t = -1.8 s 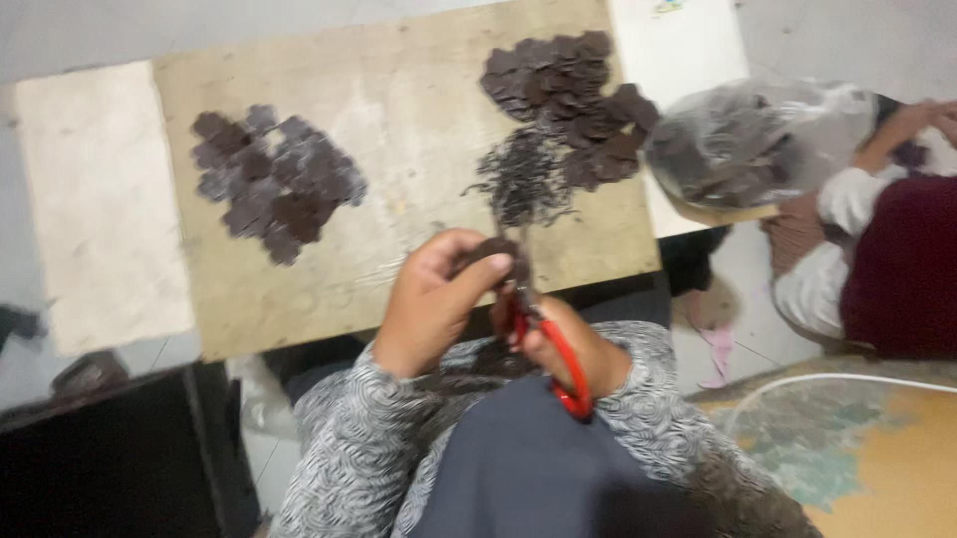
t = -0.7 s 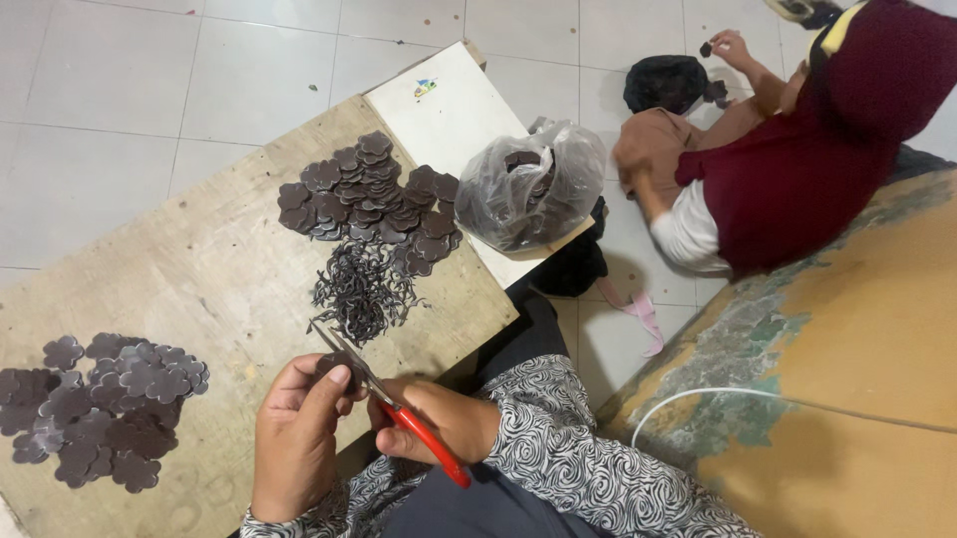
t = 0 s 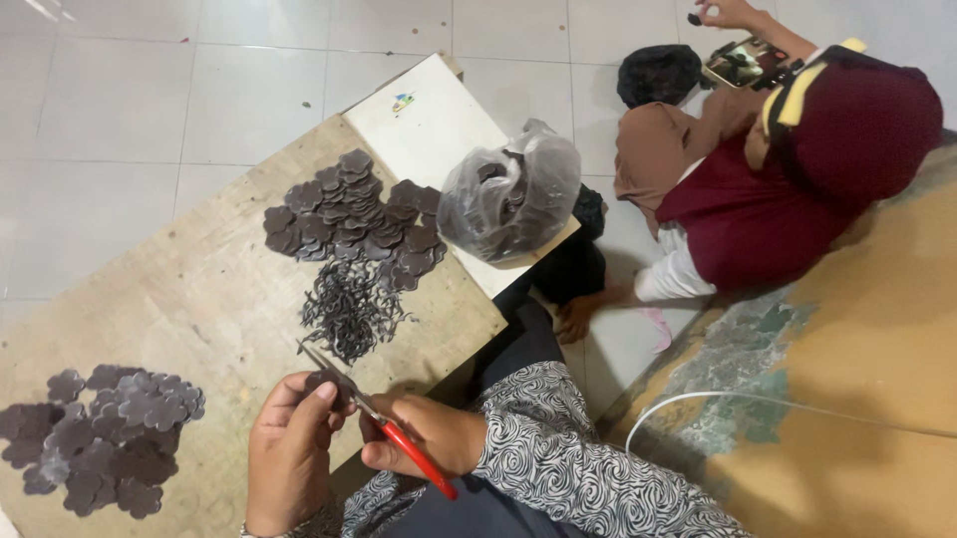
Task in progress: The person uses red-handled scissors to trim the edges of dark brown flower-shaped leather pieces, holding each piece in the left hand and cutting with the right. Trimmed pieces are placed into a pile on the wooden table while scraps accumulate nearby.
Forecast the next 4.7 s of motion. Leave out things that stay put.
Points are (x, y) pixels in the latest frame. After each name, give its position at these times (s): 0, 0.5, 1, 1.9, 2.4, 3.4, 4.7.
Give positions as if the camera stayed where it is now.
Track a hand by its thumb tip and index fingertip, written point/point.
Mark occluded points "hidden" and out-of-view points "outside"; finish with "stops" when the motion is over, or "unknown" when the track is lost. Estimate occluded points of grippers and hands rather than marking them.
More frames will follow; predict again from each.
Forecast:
red-handled scissors: (377, 418) (400, 406) (333, 461) (309, 530) (323, 512) (338, 477) (342, 471)
dark brown flower-shaped leather piece: (327, 389) (349, 380) (279, 435) (252, 502) (266, 480) (277, 455) (277, 448)
left hand: (325, 388)/(331, 383) (345, 380)/(351, 376) (278, 438)/(281, 423) (249, 508)/(262, 499) (263, 487)/(270, 480) (274, 467)/(292, 466) (270, 455)/(280, 449)
right hand: (365, 457)/(373, 441) (387, 445)/(387, 427) (318, 517)/(323, 468) outside/(304, 534) outside/(322, 521) (326, 511)/(343, 496) (333, 504)/(359, 499)

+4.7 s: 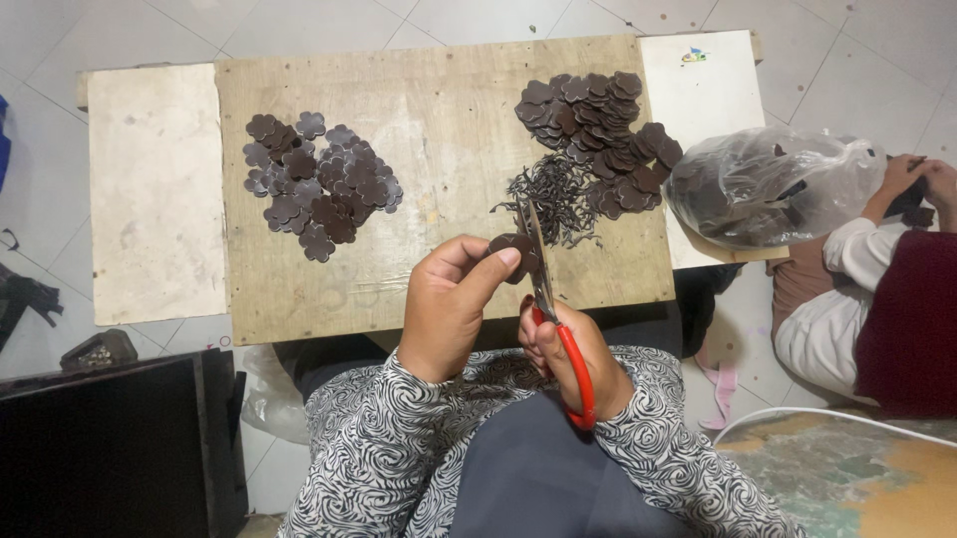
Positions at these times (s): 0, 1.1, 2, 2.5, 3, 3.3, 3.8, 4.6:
dark brown flower-shaped leather piece: (513, 256) (494, 249) (492, 243) (491, 246) (495, 249) (498, 246) (499, 247) (492, 242)
left hand: (508, 257)/(512, 258) (495, 248)/(496, 250) (491, 245)/(489, 251) (490, 247)/(495, 242) (494, 247)/(500, 250) (497, 245)/(501, 252) (497, 246)/(501, 253) (496, 250)/(495, 241)

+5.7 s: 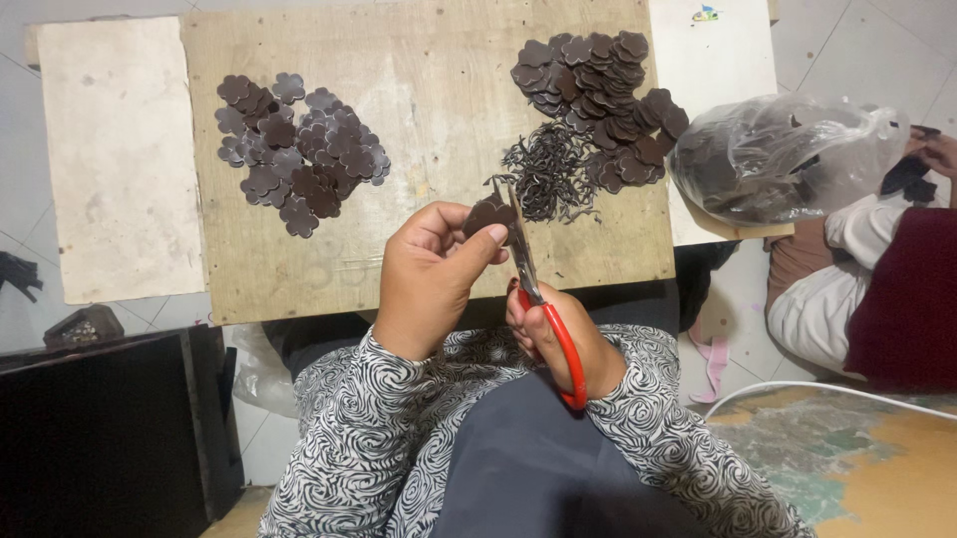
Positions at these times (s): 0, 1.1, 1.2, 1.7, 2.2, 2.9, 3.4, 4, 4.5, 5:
dark brown flower-shaped leather piece: (490, 223) (478, 225) (476, 225) (479, 225) (486, 229) (491, 233) (481, 241) (503, 242) (499, 241) (491, 237)
left hand: (496, 233)/(492, 224) (483, 236)/(468, 212) (482, 237)/(467, 211) (478, 237)/(458, 204) (486, 243)/(465, 208) (492, 244)/(487, 236) (483, 254)/(480, 247) (502, 249)/(504, 248) (499, 247)/(502, 245) (494, 239)/(494, 233)
right hand: (533, 314)/(517, 325) (524, 321)/(525, 326) (523, 320)/(524, 328) (522, 324)/(522, 331) (524, 325)/(520, 328) (528, 327)/(513, 320) (518, 340)/(492, 302) (543, 336)/(501, 320) (544, 338)/(495, 312) (531, 330)/(505, 321)

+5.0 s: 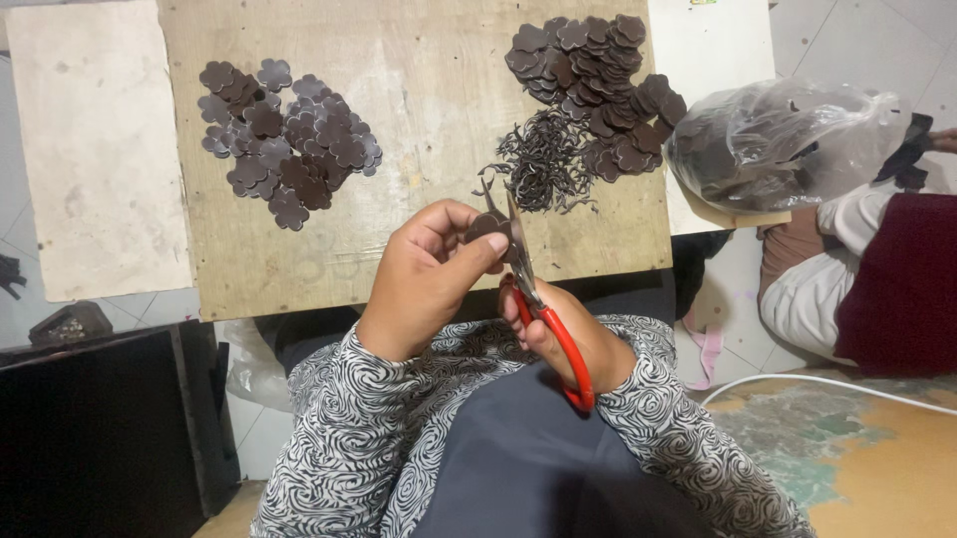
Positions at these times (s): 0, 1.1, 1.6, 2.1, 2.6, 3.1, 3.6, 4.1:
left hand: (494, 237)/(493, 231) (498, 247)/(503, 247) (497, 246)/(503, 242) (507, 248)/(499, 253) (502, 246)/(494, 244) (493, 239)/(491, 235) (481, 234)/(480, 231) (475, 233)/(481, 232)
right hand: (533, 330)/(506, 318) (544, 331)/(498, 312) (540, 327)/(495, 302) (540, 318)/(514, 321) (530, 307)/(514, 315) (527, 306)/(519, 320) (518, 301)/(520, 318) (527, 305)/(515, 319)

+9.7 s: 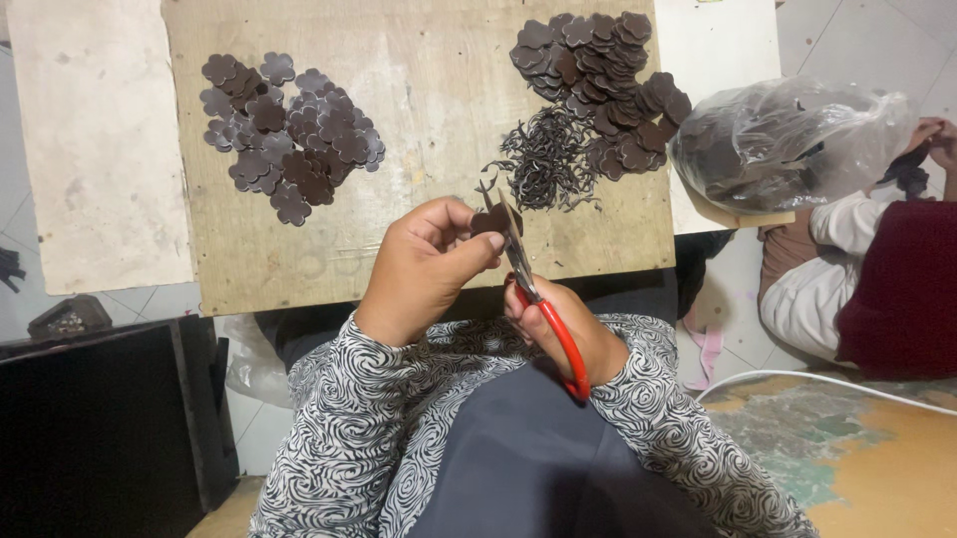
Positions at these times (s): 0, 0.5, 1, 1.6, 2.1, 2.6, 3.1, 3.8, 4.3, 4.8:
dark brown flower-shaped leather piece: (495, 226) (499, 228) (495, 226) (505, 237) (504, 240) (494, 238) (493, 235) (485, 237) (506, 253) (501, 247)
left hand: (495, 239)/(487, 239) (497, 242)/(498, 232) (497, 241)/(495, 232) (508, 243)/(507, 235) (504, 244)/(505, 244) (495, 243)/(501, 240) (498, 244)/(495, 232) (488, 250)/(473, 232) (511, 258)/(506, 260) (501, 254)/(500, 255)
right hand: (528, 312)/(515, 318) (530, 316)/(509, 318) (530, 317)/(511, 318) (541, 323)/(502, 313) (542, 320)/(502, 310) (539, 314)/(515, 320) (536, 324)/(514, 320) (527, 324)/(519, 323) (546, 330)/(506, 323) (543, 310)/(512, 316)

